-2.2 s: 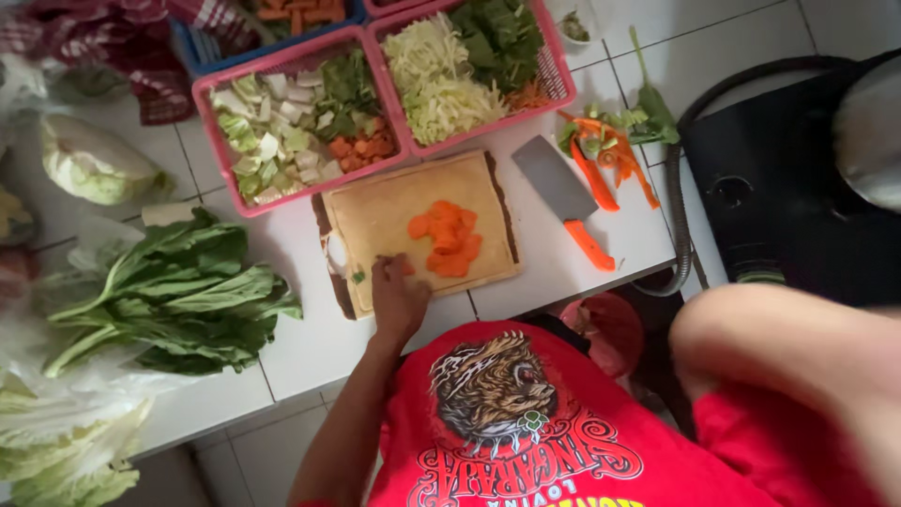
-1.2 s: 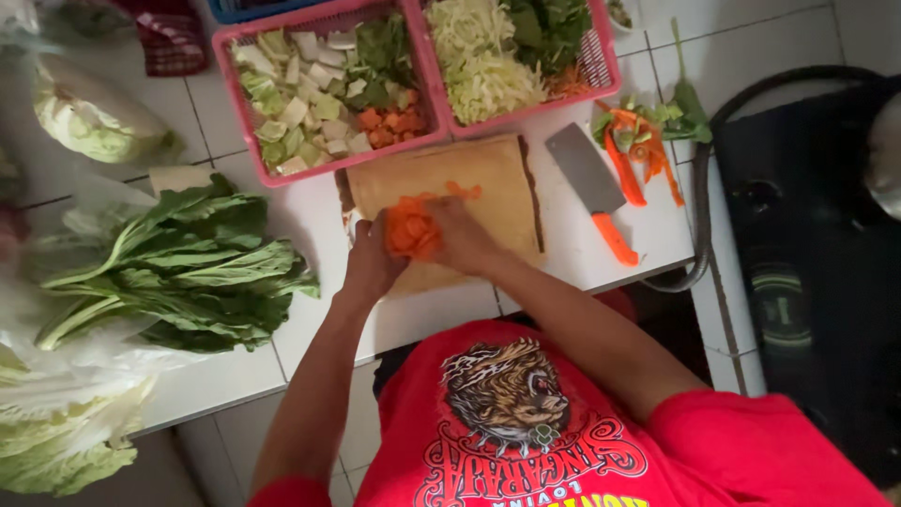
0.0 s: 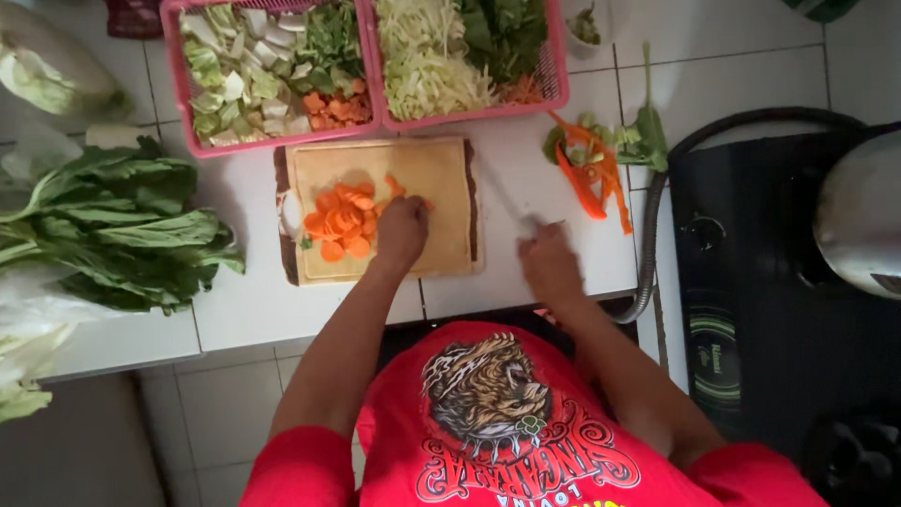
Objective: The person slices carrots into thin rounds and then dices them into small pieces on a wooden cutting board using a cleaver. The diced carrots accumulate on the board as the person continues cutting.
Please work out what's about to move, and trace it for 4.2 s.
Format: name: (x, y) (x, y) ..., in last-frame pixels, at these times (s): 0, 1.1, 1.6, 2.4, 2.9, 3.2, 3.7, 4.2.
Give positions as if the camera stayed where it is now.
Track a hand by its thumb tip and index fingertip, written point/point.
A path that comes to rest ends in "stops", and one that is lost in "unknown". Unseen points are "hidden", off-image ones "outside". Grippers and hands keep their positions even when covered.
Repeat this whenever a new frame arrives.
cleaver with orange handle: (520, 214) (462, 235) (462, 235) (461, 233) (461, 237) (456, 236) (446, 237) (451, 231)
left hand: (422, 207)/(422, 211) (437, 205)/(438, 205) (436, 210)/(437, 204) (411, 201)/(410, 195) (415, 193)/(416, 193) (428, 219)/(419, 211) stops
right hand: (523, 248)/(532, 219) (492, 276)/(475, 229) (495, 273)/(475, 226) (482, 268)/(484, 221) (479, 272)/(484, 224) (475, 272)/(476, 229) (470, 278)/(464, 230) (476, 271)/(470, 224)

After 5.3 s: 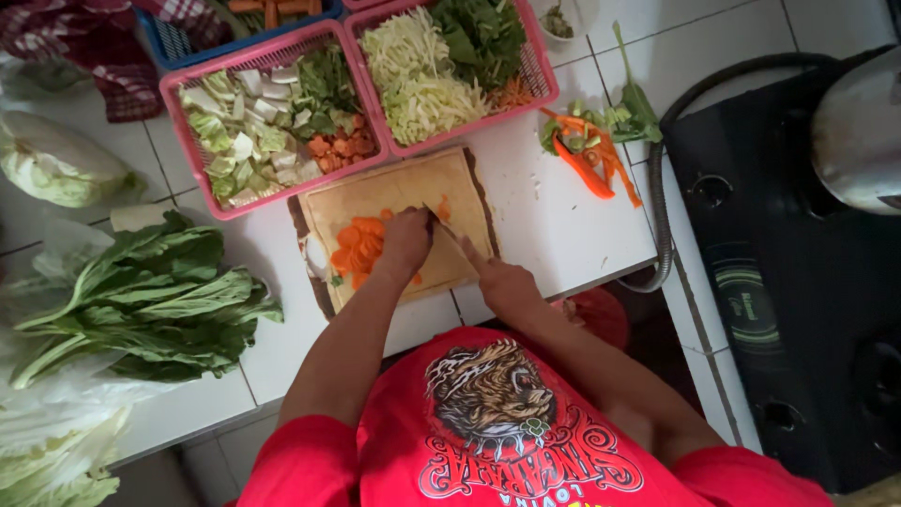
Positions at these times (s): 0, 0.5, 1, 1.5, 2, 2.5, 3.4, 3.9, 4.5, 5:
left hand: (427, 222)/(431, 218) (426, 225)/(427, 222) (427, 222)/(425, 221) (367, 235)/(368, 221) (391, 219)/(387, 215) (418, 226)/(423, 223) (421, 221)/(420, 221) (387, 215)/(386, 216) (408, 225)/(409, 221) (416, 226)/(420, 222)

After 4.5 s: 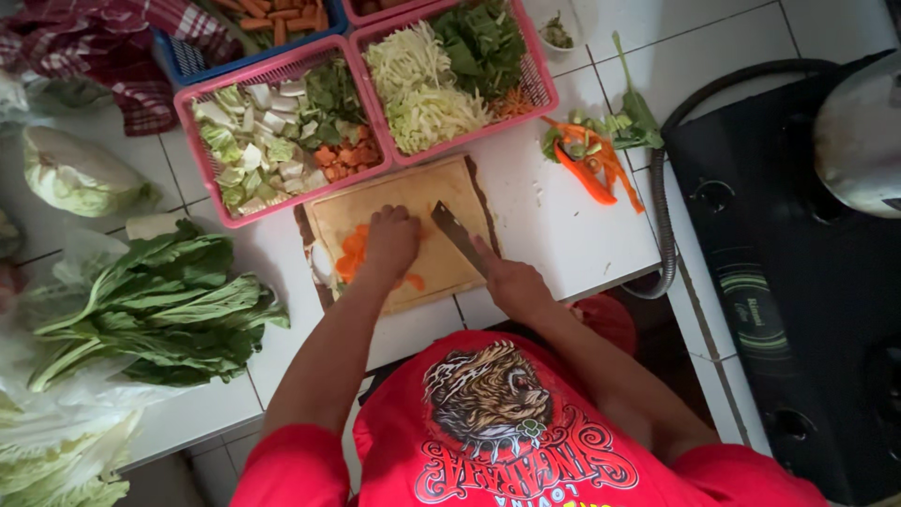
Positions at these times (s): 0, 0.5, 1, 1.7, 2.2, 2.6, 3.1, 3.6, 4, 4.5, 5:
cleaver with orange handle: (467, 246) (465, 249) (462, 250) (462, 252) (460, 254) (456, 264) (463, 249) (461, 251) (458, 254) (459, 249) (463, 248)
left hand: (414, 233)/(414, 229) (422, 235)/(426, 230) (423, 230)/(425, 230) (422, 229)/(423, 230) (422, 231)/(422, 233) (373, 226)/(371, 221) (419, 226)/(419, 227) (416, 229)/(416, 230) (419, 231)/(418, 230) (382, 226)/(385, 220) (394, 234)/(392, 223)
right hand: (494, 274)/(478, 234) (495, 284)/(470, 241) (495, 282)/(466, 243) (494, 282)/(467, 243) (491, 283)/(465, 244) (486, 288)/(464, 250) (486, 275)/(471, 235) (483, 275)/(469, 236) (486, 283)/(462, 242) (490, 280)/(470, 239) (486, 272)/(474, 232)

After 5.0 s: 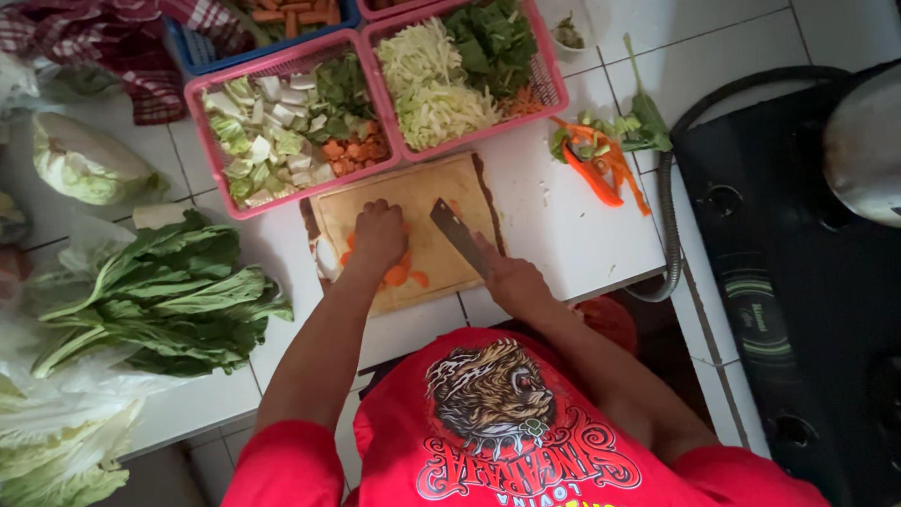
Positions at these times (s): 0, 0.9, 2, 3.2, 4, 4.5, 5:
left hand: (398, 230)/(396, 220) (421, 232)/(415, 229) (427, 227)/(428, 226) (425, 227)/(427, 224) (401, 218)/(399, 212) (411, 231)/(405, 230) (429, 227)/(424, 226)
right hand: (490, 271)/(478, 230) (491, 272)/(473, 233) (486, 282)/(462, 241) (487, 282)/(462, 240) (487, 281)/(471, 241) (489, 276)/(477, 234) (494, 276)/(474, 234)

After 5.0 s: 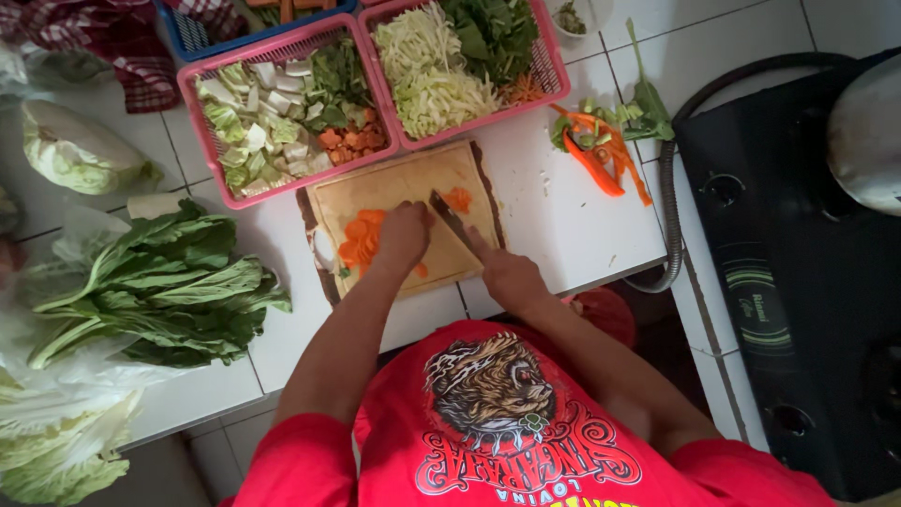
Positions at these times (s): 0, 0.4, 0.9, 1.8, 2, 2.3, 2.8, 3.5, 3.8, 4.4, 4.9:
cleaver with orange handle: (463, 234) (460, 234) (457, 238) (463, 239) (466, 235) (464, 236) (459, 239) (463, 234) (458, 251) (466, 235) (464, 236)
left hand: (428, 217)/(423, 217) (422, 220)/(422, 218) (422, 218)/(422, 218) (417, 260)/(420, 257) (424, 234)/(424, 229) (426, 217)/(426, 217) (421, 221)/(423, 221) (412, 219)/(412, 219) (354, 204)/(356, 200) (375, 225)/(375, 212) (379, 222)/(377, 213)

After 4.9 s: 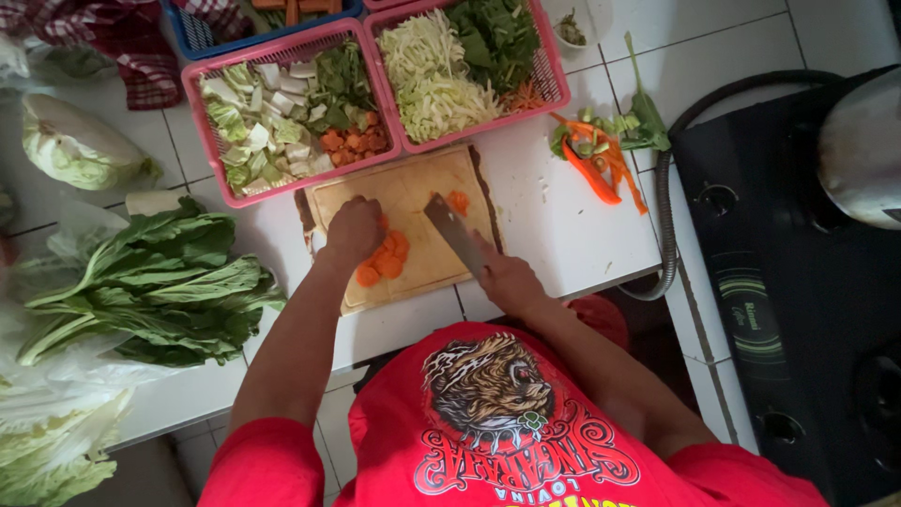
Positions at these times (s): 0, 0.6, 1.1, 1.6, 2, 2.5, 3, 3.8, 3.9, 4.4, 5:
left hand: (377, 226)/(376, 217) (437, 228)/(437, 216) (431, 221)/(425, 225) (426, 225)/(429, 226) (430, 223)/(428, 224) (432, 225)/(428, 223) (428, 227)/(429, 225) (431, 227)/(425, 229) stops
right hand: (481, 270)/(474, 227) (485, 269)/(481, 225) (483, 268)/(473, 228) (487, 280)/(465, 236) (485, 284)/(465, 239) (482, 281)/(461, 238) (480, 290)/(462, 244) (482, 283)/(466, 239) (481, 282)/(467, 239) stops

